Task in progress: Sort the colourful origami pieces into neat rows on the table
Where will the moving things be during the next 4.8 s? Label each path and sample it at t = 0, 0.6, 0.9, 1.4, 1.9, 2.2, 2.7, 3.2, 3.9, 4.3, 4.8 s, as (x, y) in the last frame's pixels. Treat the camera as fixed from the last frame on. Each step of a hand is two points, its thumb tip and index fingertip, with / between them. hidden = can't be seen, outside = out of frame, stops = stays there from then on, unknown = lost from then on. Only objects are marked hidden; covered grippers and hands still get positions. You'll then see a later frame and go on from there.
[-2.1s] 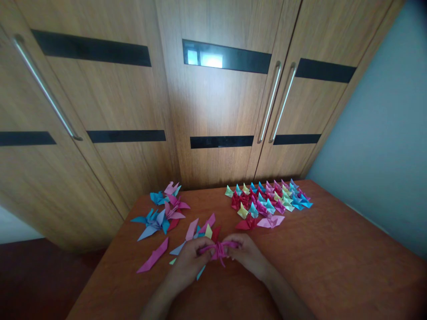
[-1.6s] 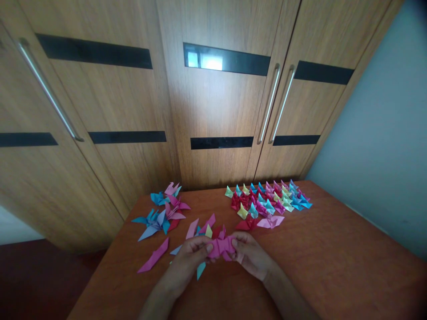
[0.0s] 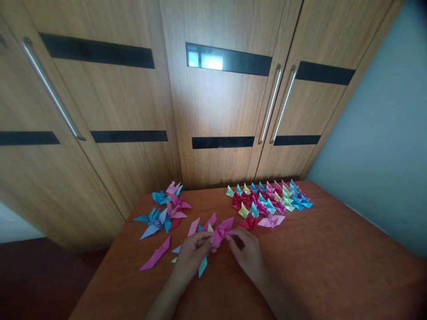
magenta origami crane: (222, 233) (297, 211) (298, 219) (297, 218) (295, 217) (294, 217) (293, 216) (291, 217) (297, 218) (293, 215) (292, 215)
right hand: (229, 236)/(227, 239) (300, 218)/(301, 220) (302, 225)/(303, 226) (299, 223)/(301, 223) (298, 222)/(299, 221) (297, 222)/(297, 220) (294, 221)/(296, 222) (298, 217)/(299, 214) (301, 223)/(302, 225) (297, 220)/(298, 223) (295, 221)/(296, 222)

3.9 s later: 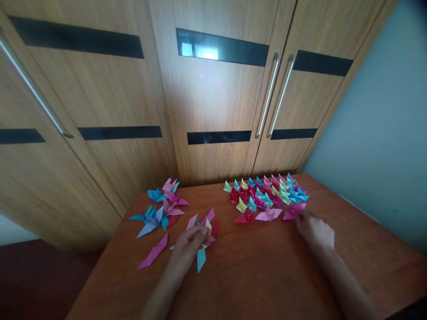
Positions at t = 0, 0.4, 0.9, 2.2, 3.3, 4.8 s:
lavender origami crane: (153, 222) (153, 222) (153, 222) (156, 216) (216, 228) (215, 230)
left hand: (208, 229)/(211, 234) (208, 230)/(212, 234) (209, 230)/(212, 234) (156, 220)/(154, 220) (205, 233)/(206, 220) (203, 233)/(204, 241)
right hand: (297, 215)/(298, 218) (294, 213)/(295, 216) (292, 214)/(293, 215) (225, 237)/(222, 241) (222, 226)/(219, 227) (232, 220)/(233, 228)

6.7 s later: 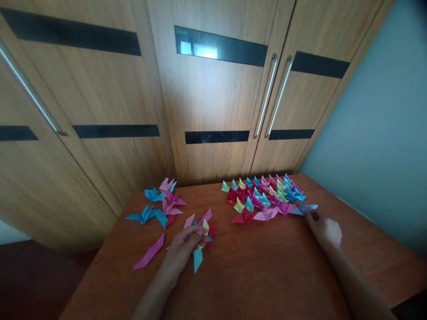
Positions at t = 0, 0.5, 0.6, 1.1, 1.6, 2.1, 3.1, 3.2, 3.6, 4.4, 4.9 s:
light pink origami crane: (170, 208) (170, 208) (170, 208) (170, 208) (170, 208) (170, 208) (176, 215) (186, 221) (212, 230) (213, 237) (216, 237)
left hand: (205, 230)/(207, 233) (204, 230)/(208, 232) (205, 230)/(207, 232) (204, 231)/(208, 232) (203, 230)/(207, 233) (173, 221)/(175, 219) (171, 218)/(170, 212) (179, 221)/(178, 215) (206, 232)/(197, 216) (209, 239)/(211, 250) (212, 240)/(217, 247)
right hand: (308, 214)/(310, 214) (303, 211)/(306, 211) (303, 210)/(306, 210) (302, 210)/(306, 211) (310, 207)/(312, 210) (221, 227)/(221, 236) (219, 233)/(221, 243) (220, 230)/(219, 241) (216, 238)/(212, 237) (219, 239)/(213, 241) (224, 233)/(222, 241)

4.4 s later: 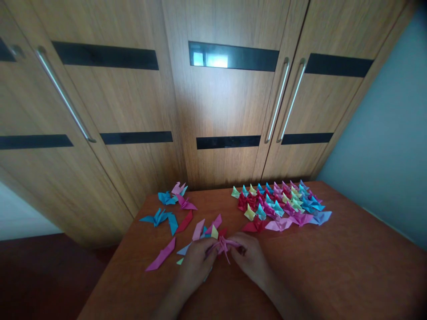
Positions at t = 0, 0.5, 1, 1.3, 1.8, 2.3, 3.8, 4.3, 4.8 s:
light pink origami crane: (223, 244) (226, 245) (225, 245) (226, 245) (225, 240) (221, 229) (223, 235) (236, 228) (349, 210)
left hand: (219, 246)/(221, 258) (222, 247)/(227, 255) (216, 245)/(216, 254) (212, 244)/(211, 258) (210, 241)/(211, 254) (215, 235)/(215, 247) (220, 238)/(223, 243) (217, 236)/(220, 240) (215, 236)/(220, 241)
right hand: (229, 246)/(223, 249) (235, 241)/(232, 249) (239, 239)/(238, 243) (244, 238)/(244, 247) (246, 234)/(248, 243) (236, 233)/(236, 237) (232, 240)/(231, 244) (244, 236)/(242, 237) (352, 218)/(357, 218)

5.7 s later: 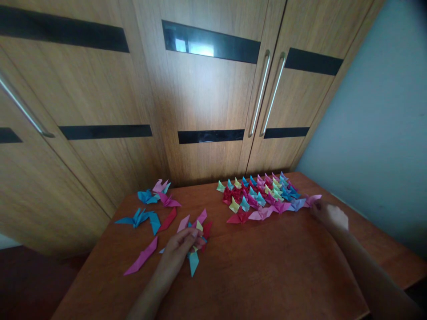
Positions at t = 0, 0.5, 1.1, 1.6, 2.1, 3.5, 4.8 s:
blue origami crane: (137, 218) (137, 218) (137, 218) (137, 218) (137, 219) (207, 236) (212, 241)
left hand: (198, 231)/(203, 236) (199, 231)/(203, 235) (199, 231)/(203, 236) (190, 225)/(194, 227) (129, 214)/(116, 211) (203, 239)/(205, 237) (200, 245)/(202, 250)
right hand: (312, 204)/(314, 206) (313, 203)/(316, 206) (312, 203)/(316, 204) (293, 201)/(291, 199) (216, 245)/(213, 251) (212, 237)/(209, 239) (228, 232)/(229, 242)

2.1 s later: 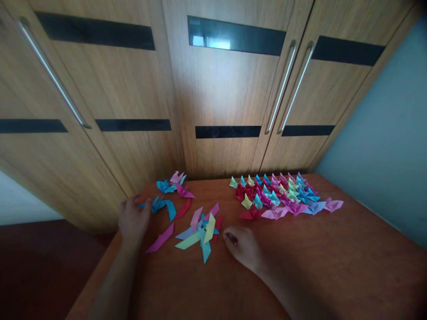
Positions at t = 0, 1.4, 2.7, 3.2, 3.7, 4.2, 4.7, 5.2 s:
blue origami crane: (156, 204) (219, 227) (225, 231) (225, 225) (220, 216) (227, 217) (232, 215) (315, 206)
left hand: (150, 199)/(139, 196) (215, 229)/(218, 227) (213, 233)/(215, 238) (210, 228)/(212, 236) (213, 220)/(214, 227) (218, 225)/(217, 235) (214, 220)/(216, 231) (213, 221)/(216, 231)
right hand: (227, 236)/(224, 241) (224, 228)/(221, 230) (241, 225)/(241, 235) (244, 216)/(243, 228) (237, 216)/(236, 226) (234, 221)/(233, 225) (241, 219)/(238, 220) (320, 216)/(320, 214)

